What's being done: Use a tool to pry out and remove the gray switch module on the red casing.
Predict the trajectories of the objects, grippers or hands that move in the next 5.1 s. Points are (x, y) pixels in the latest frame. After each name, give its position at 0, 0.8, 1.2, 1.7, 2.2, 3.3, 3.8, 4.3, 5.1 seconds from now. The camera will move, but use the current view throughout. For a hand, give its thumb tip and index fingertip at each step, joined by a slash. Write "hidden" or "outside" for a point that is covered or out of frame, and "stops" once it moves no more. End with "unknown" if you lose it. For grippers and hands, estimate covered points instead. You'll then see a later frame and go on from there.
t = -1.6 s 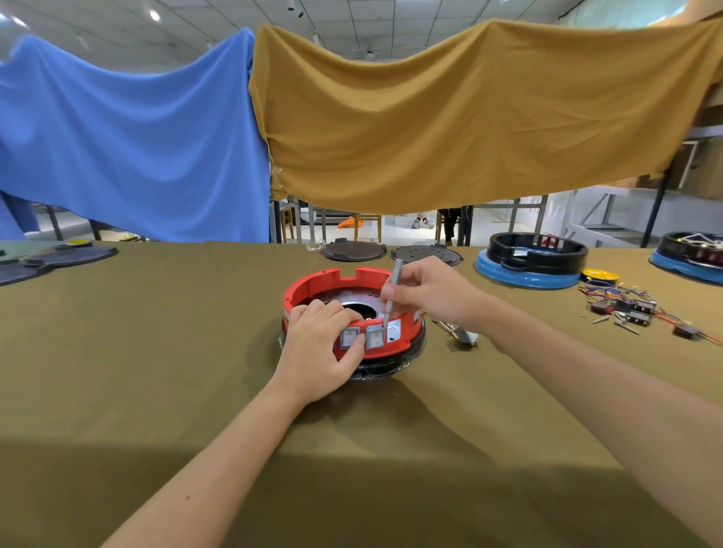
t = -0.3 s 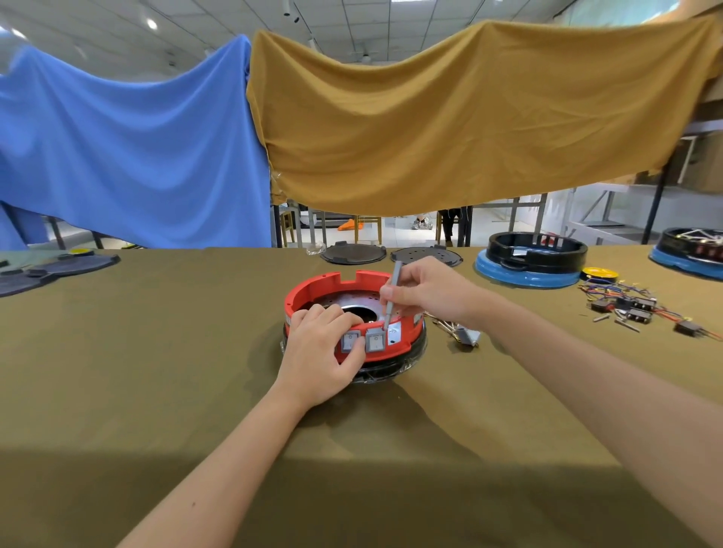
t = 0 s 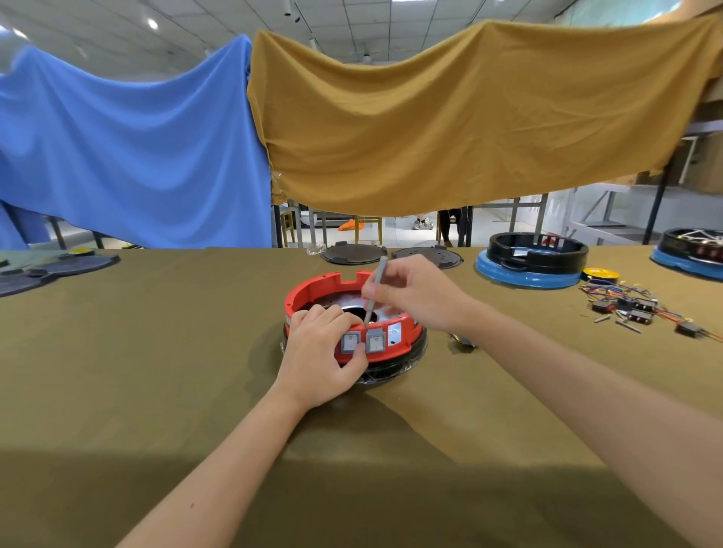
gray metal pry tool: (374, 292) (353, 306) (355, 310) (351, 306) (396, 293) (395, 293) (414, 312) (442, 304) (466, 298)
gray switch module: (376, 341) (376, 341) (376, 341) (376, 341) (376, 341) (383, 347) (393, 343) (391, 343) (443, 305)
left hand: (364, 340)/(362, 329) (366, 345)/(364, 325) (364, 348)/(359, 326) (368, 348)/(361, 323) (366, 345)/(360, 330) (366, 348)/(367, 318) (381, 352)/(385, 332) (376, 348)/(383, 332) (357, 338)/(359, 327)
right hand: (363, 286)/(363, 297) (339, 304)/(358, 311) (340, 310)/(365, 317) (335, 302)/(354, 308) (384, 293)/(387, 302) (385, 287)/(384, 298) (406, 307)/(401, 311) (444, 289)/(431, 304) (434, 305)/(449, 297)

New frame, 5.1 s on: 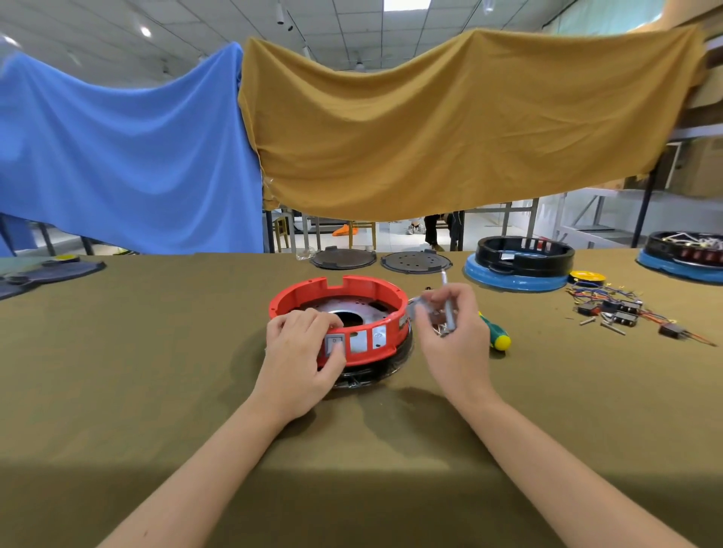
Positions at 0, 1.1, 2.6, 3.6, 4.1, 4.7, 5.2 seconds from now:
gray metal pry tool: (447, 302) (418, 324) (387, 297) (377, 290) (371, 291) (376, 293) (366, 296)
gray switch module: (425, 308) (414, 308) hidden (421, 346) stops
left hand: (339, 343)/(341, 332) (357, 350)/(347, 328) (359, 348)/(351, 325) stops
right hand: (416, 309)/(430, 300) (392, 316)/(395, 300) (374, 297)/(373, 304) (364, 283)/(367, 299) (355, 286)/(358, 301) (362, 288)/(364, 305) (353, 295)/(362, 310)

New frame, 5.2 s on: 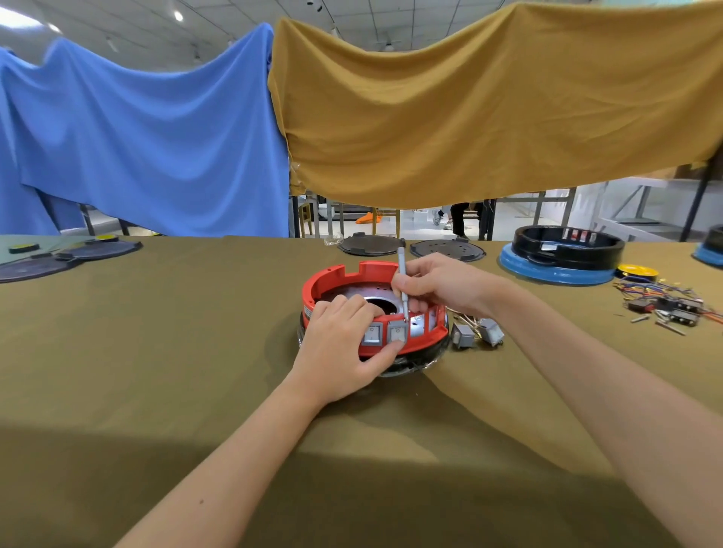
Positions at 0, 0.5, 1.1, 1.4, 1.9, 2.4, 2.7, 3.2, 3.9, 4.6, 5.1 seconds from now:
gray metal pry tool: (403, 282) (418, 283) (412, 287) (421, 282) (417, 285) (434, 298) (440, 325) (437, 323) (423, 325) (417, 329) (423, 324)
left hand: (400, 338)/(381, 320) (400, 337)/(381, 320) (400, 339)/(381, 320) (399, 338)/(380, 321) (399, 338)/(381, 321) (397, 338)/(382, 317) (393, 338)/(380, 315) (387, 327)/(381, 316) stops
right hand: (390, 281)/(399, 297) (406, 286)/(406, 299) (399, 286)/(401, 303) (410, 281)/(406, 296) (404, 284)/(403, 299) (415, 310)/(414, 312) (423, 329)/(422, 326) (420, 323)/(439, 322) (415, 315)/(409, 314) (413, 318)/(412, 318) (411, 324)/(411, 309)

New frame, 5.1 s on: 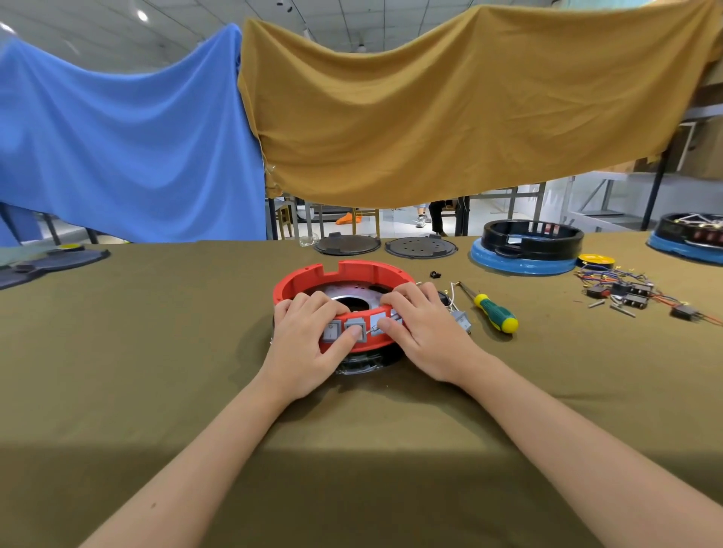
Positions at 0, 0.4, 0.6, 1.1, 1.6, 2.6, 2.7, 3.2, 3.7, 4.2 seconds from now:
gray metal pry tool: (392, 319) (388, 320) (390, 320) (388, 320) (402, 305) (376, 276) (369, 279) (344, 287) (350, 296) (339, 291)
left hand: (358, 322)/(351, 316) (360, 324)/(352, 315) (358, 325)/(351, 316) (359, 329)/(352, 315) (362, 335)/(355, 310) (368, 331)/(350, 311) stops
right hand: (380, 318)/(381, 304) (375, 314)/(383, 310) (378, 316)/(384, 299) (377, 314)/(381, 297) (387, 304)/(403, 298) (374, 269)/(367, 274) (366, 274)/(360, 280) (329, 273)/(341, 287) (340, 287)/(346, 301) (321, 279)/(338, 292)

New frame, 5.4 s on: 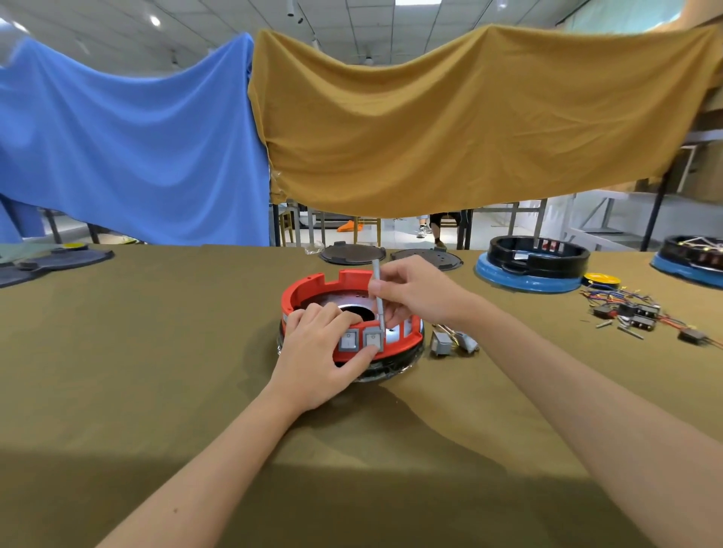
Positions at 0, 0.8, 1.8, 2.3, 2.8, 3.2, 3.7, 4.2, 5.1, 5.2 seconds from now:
gray metal pry tool: (378, 296) (388, 293) (408, 322) (454, 295) (457, 310) (464, 293) (426, 299) (420, 308) (382, 287) (376, 286)
red round casing with black base: (351, 322) (351, 322) (346, 323) (336, 321) (335, 322) (336, 322) (346, 326) (356, 328) stops
gray switch module: (373, 338) (373, 338) (386, 333) (452, 293) (451, 314) (449, 330) stops
left hand: (374, 343)/(361, 323) (375, 344)/(362, 325) (370, 348)/(370, 318) (365, 336)/(351, 322) (355, 334)/(350, 324) (354, 335)/(351, 328) (375, 342)/(357, 330) (377, 347)/(356, 337) stops
right hand: (369, 284)/(373, 300) (378, 280)/(379, 298) (381, 328)/(388, 323) (442, 293)/(441, 284) (446, 313)/(451, 312) (455, 287)/(445, 287) (426, 289)/(415, 296) (418, 296)/(409, 306) (365, 277)/(377, 295) (359, 276)/(372, 294)

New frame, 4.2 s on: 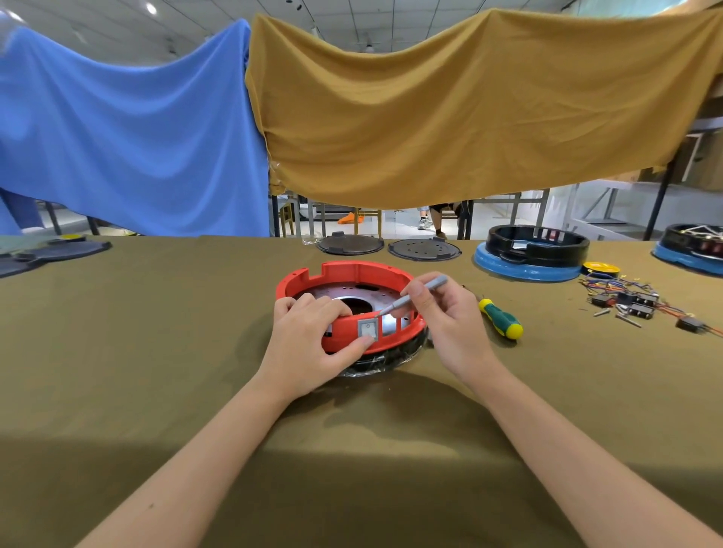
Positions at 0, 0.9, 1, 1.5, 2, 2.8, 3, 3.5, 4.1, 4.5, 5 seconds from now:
gray metal pry tool: (413, 295) (375, 274) (369, 274) (393, 277) (381, 280) (378, 287) (374, 287) (384, 288) (384, 288) (373, 297) (366, 278)
right hand: (411, 282)/(402, 293) (358, 264)/(370, 282) (352, 263)/(366, 281) (377, 269)/(384, 287) (365, 265)/(373, 286) (363, 272)/(371, 295) (356, 271)/(369, 295) (374, 270)/(377, 294) (374, 272)/(376, 296) (357, 276)/(369, 304) (354, 268)/(359, 285)

